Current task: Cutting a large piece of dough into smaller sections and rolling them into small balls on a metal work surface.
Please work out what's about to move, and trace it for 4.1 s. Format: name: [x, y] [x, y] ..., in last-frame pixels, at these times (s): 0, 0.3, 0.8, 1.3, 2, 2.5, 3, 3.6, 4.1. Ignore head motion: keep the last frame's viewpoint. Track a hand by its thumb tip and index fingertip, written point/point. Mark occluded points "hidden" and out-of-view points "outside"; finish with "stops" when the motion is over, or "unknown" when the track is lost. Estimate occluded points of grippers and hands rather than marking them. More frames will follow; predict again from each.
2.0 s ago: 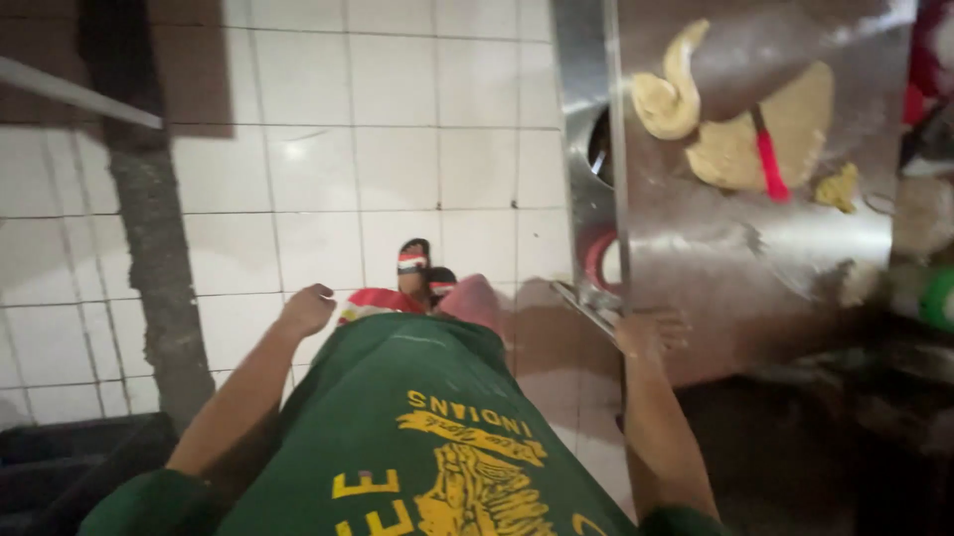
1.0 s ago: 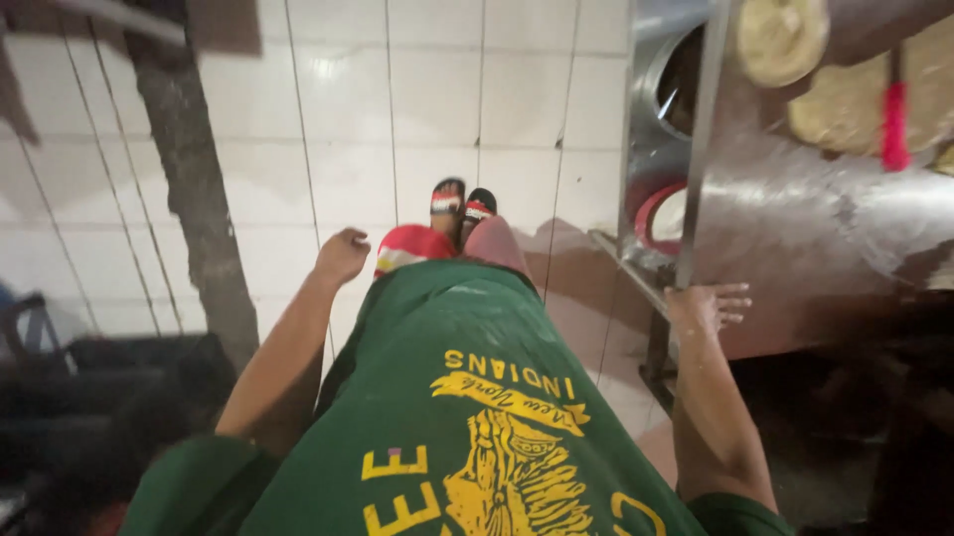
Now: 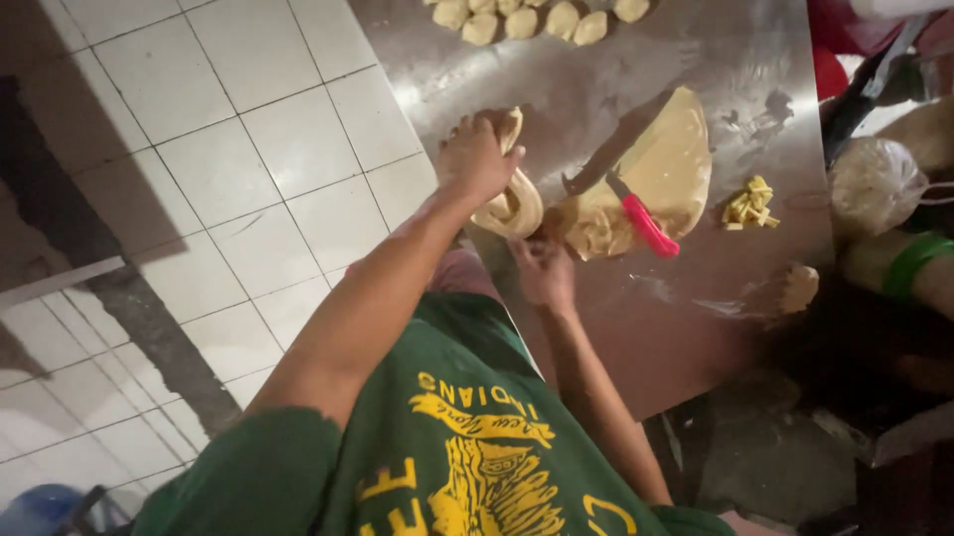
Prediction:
curled rope of dough: [507, 191] [528, 192] [534, 128] [512, 171] [486, 160] [527, 180] [505, 187] [541, 168] [510, 177]
left hand: [518, 149]/[490, 128] [544, 164]/[528, 155] [549, 116]/[557, 94] [583, 211]/[578, 202] [479, 170]/[484, 98] [551, 212]/[552, 200] [538, 221]/[545, 209] [530, 202]/[538, 187] [570, 213]/[560, 219]
right hand: [513, 237]/[528, 236] [519, 217]/[542, 212] [584, 119]/[607, 109] [598, 179]/[590, 174] [537, 103]/[520, 81] [575, 198]/[601, 165] [538, 146]/[561, 130] [533, 170]/[549, 173] [592, 172]/[588, 177]

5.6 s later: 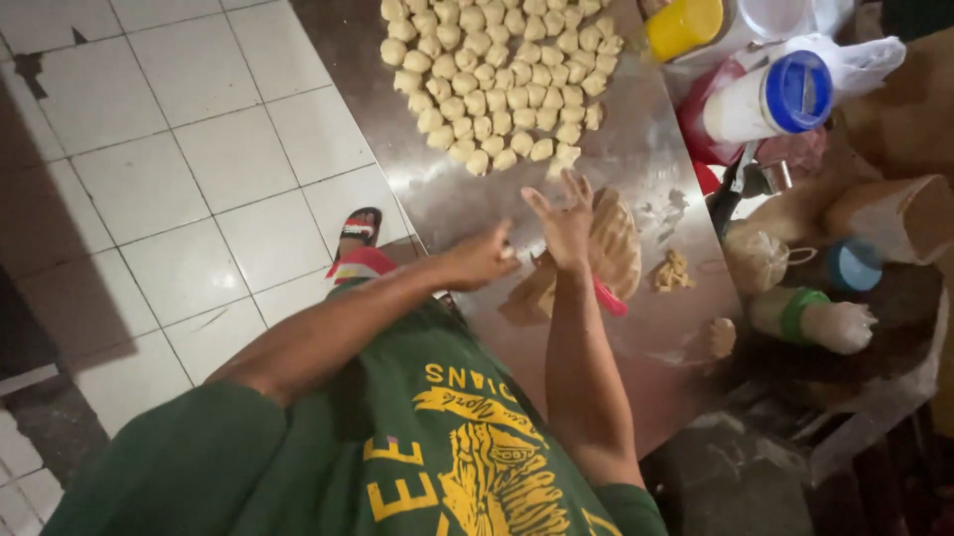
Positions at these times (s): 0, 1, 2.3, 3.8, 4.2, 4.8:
curled rope of dough: [507, 255] [507, 273] [551, 294] [485, 263] [534, 278] [434, 225]
left hand: [524, 266]/[517, 222] [509, 292]/[537, 277] [556, 309]/[557, 292] [511, 305]/[503, 205] [520, 291]/[531, 279] [450, 245]/[453, 237]
right hand: [554, 186]/[560, 179] [552, 226]/[555, 214] [543, 211]/[551, 218] [517, 220]/[530, 194] [526, 272]/[540, 258] [436, 175]/[446, 152]

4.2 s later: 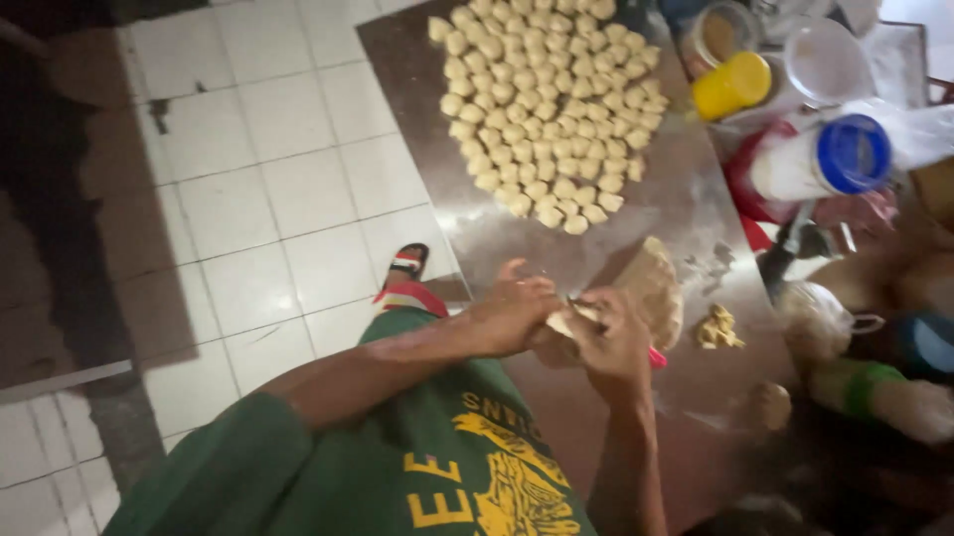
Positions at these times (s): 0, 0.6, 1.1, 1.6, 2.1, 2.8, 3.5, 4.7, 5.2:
curled rope of dough: [563, 319] [471, 260] [335, 162] [440, 160] [411, 211] [410, 235] [340, 233] [350, 177] [260, 147]
left hand: [549, 331]/[560, 319] [485, 279]/[488, 272] [339, 200]/[333, 94] [448, 180]/[444, 162] [416, 215]/[438, 200] [409, 251]/[395, 235] [321, 261]/[341, 232] [343, 199]/[345, 205] [268, 179]/[265, 76]
right hand: [555, 311]/[570, 299] [478, 215]/[488, 196] [345, 166]/[355, 145] [434, 131]/[433, 133] [417, 139]/[445, 135] [401, 211]/[418, 197] [371, 105]/[397, 97] [361, 154]/[363, 129] [280, 124]/[294, 108]

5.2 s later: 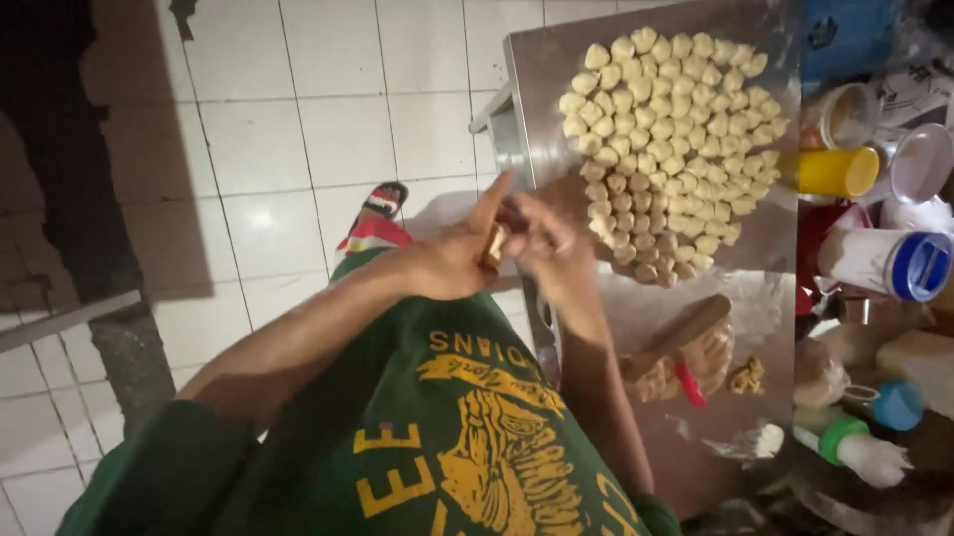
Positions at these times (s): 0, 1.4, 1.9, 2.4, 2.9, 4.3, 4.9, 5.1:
red-handled knife: [687, 380] [687, 380] [687, 380] [687, 380] [687, 380] [627, 426] [629, 377] [625, 370]
curled rope of dough: [493, 247] [369, 133] [411, 156] [441, 171] [598, 328] [627, 351] hidden hidden
left hand: [497, 281]/[509, 173] [400, 136]/[380, 169] [423, 134]/[394, 167] [453, 182]/[455, 171] [601, 334]/[614, 313] [629, 353]/[628, 343] [588, 259]/[568, 274] [578, 218]/[550, 233]
right hand: [518, 229]/[519, 200] [508, 225]/[516, 223] [482, 242]/[495, 240] [510, 300]/[519, 300] [661, 384]/[667, 379] [624, 436]/[633, 419] [619, 397]/[626, 384] [616, 388]/[625, 376]

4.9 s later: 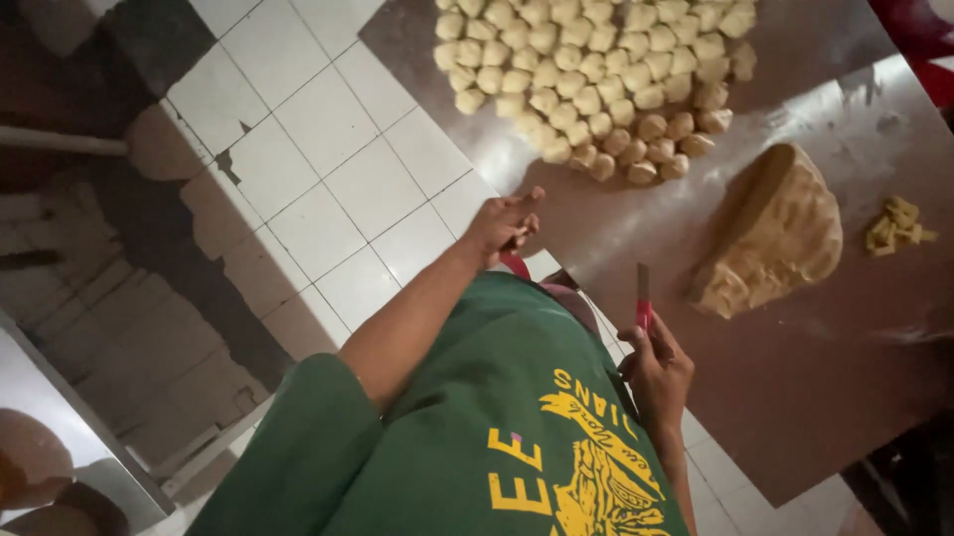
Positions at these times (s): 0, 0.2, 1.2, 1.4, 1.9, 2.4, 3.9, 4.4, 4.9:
red-handled knife: [644, 302] [629, 298] [770, 404] [796, 430] [824, 371] [818, 237] [744, 295] [757, 327] [815, 239]
long strip of dough: hidden hidden hidden hidden hidden hidden [753, 245] [681, 250] [667, 264]
left hand: [541, 196]/[534, 220] [503, 161]/[493, 190] [670, 243]/[669, 226] outside outside [794, 215]/[822, 154] [719, 269]/[724, 245] [722, 289]/[738, 256] [640, 298]/[671, 260]
right hand: [641, 329]/[651, 310] [622, 323]/[637, 304] [771, 422]/[789, 407] [799, 438]/[811, 421] [848, 396]/[850, 374] [833, 252]/[859, 226] [764, 317]/[776, 284] [768, 331]/[799, 312] [679, 313]/[727, 279]

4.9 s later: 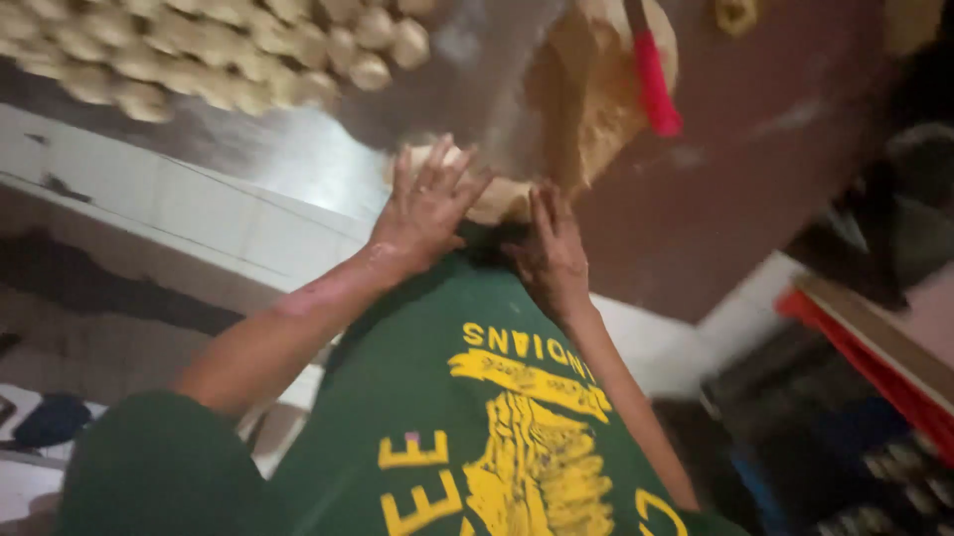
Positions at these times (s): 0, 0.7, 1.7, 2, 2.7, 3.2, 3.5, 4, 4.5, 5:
long strip of dough: [477, 191] [647, 284] [705, 222] [681, 241] [603, 281] [606, 242] [562, 225] [620, 329] [557, 339] [462, 256]
left hand: [467, 237]/[484, 180] [623, 295]/[635, 277] [737, 196]/[744, 146] [658, 262]/[673, 223] [498, 289]/[491, 266] [475, 238]/[481, 201] [627, 251]/[631, 248] [786, 338]/[781, 329] [724, 319]/[728, 283] [582, 314]/[570, 301]
right hand: [507, 244]/[540, 191] [665, 331]/[688, 292] [809, 166]/[863, 148] [706, 277]/[742, 256] [648, 309]/[686, 277] [739, 143]/[810, 97] [703, 257]/[734, 222] [786, 316]/[780, 313] [737, 320]/[709, 282] [506, 133]/[540, 111]

